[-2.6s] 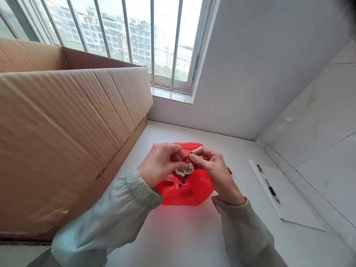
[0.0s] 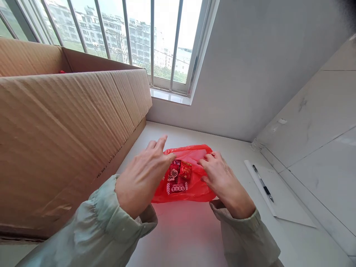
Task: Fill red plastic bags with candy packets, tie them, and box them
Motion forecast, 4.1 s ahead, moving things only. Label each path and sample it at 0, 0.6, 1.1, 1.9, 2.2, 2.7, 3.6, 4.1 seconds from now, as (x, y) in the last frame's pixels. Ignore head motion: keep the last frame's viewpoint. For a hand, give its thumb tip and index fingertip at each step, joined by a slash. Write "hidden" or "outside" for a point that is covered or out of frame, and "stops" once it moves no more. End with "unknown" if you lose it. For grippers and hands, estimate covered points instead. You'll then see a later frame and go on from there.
red plastic bag with candy: (185, 175) (192, 177) (193, 184) (189, 185) (194, 195) (190, 186) (194, 195) (192, 191)
right hand: (210, 173)/(201, 173) (233, 142)/(230, 149) (251, 139)/(248, 156) (238, 145)/(238, 141) (214, 170)/(210, 162) (214, 148)/(213, 149) (198, 167)/(184, 158) (208, 154)/(195, 157)

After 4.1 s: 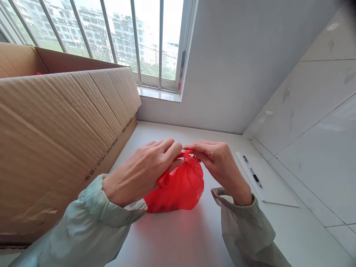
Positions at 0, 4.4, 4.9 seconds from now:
red plastic bag with candy: (178, 185) outside outside
right hand: (193, 149)/(181, 153) outside outside

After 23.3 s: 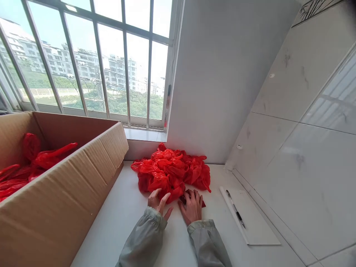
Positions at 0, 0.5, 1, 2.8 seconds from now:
knotted red plastic bag: hidden hidden (168, 188) (176, 224)
square dark red candy packet: (185, 197) (194, 197) (199, 196) (199, 196)
right hand: (182, 200)/(183, 192) (195, 200)/(191, 191) (180, 205)/(174, 197) (195, 211)/(186, 205)

